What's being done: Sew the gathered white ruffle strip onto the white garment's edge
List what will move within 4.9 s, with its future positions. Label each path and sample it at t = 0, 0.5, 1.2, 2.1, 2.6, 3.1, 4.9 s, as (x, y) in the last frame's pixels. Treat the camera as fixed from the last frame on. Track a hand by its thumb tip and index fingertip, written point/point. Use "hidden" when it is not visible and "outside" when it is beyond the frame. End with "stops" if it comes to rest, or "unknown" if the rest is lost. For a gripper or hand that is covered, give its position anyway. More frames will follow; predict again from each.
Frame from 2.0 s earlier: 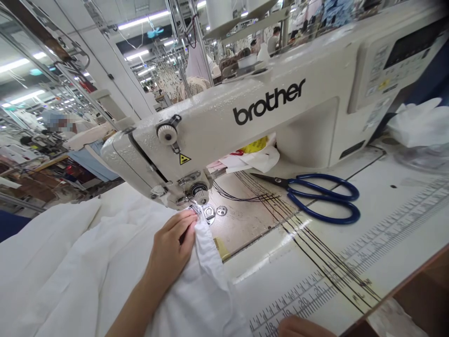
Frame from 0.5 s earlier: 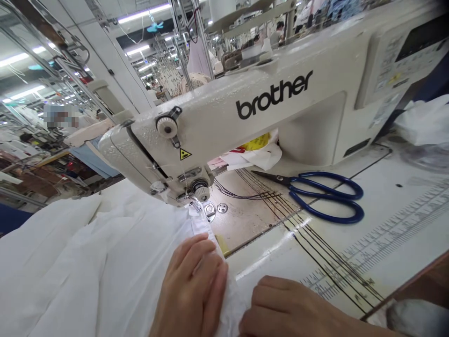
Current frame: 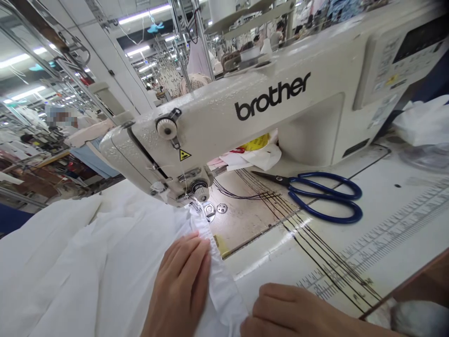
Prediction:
white garment: (95, 267) (94, 263) (96, 257) (95, 253) (88, 251) (74, 253) (88, 233)
gathered white ruffle strip: (219, 271) (214, 265) (215, 265) (208, 248) (205, 242) (205, 248) (205, 240)
left hand: (203, 260)/(212, 246) (200, 242)/(207, 234) (201, 256)/(209, 240) (194, 238)/(203, 230) (194, 231)/(203, 227) (194, 233)/(203, 230) (194, 236)/(204, 230)

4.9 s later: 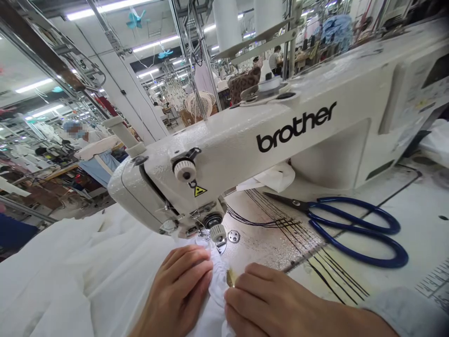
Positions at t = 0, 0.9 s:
left hand: (205, 272)/(217, 267) (199, 272)/(211, 260)
right hand: (235, 303)/(241, 314) (229, 309)/(236, 305)

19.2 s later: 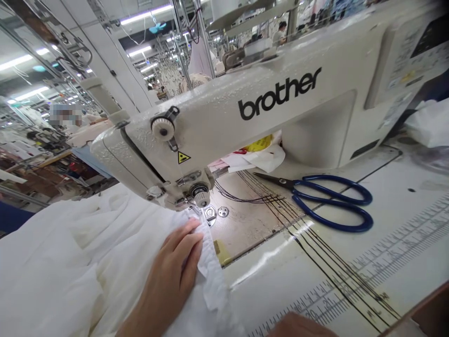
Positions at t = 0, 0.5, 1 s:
left hand: (197, 247)/(204, 239) (198, 250)/(206, 243) (194, 228)/(200, 227)

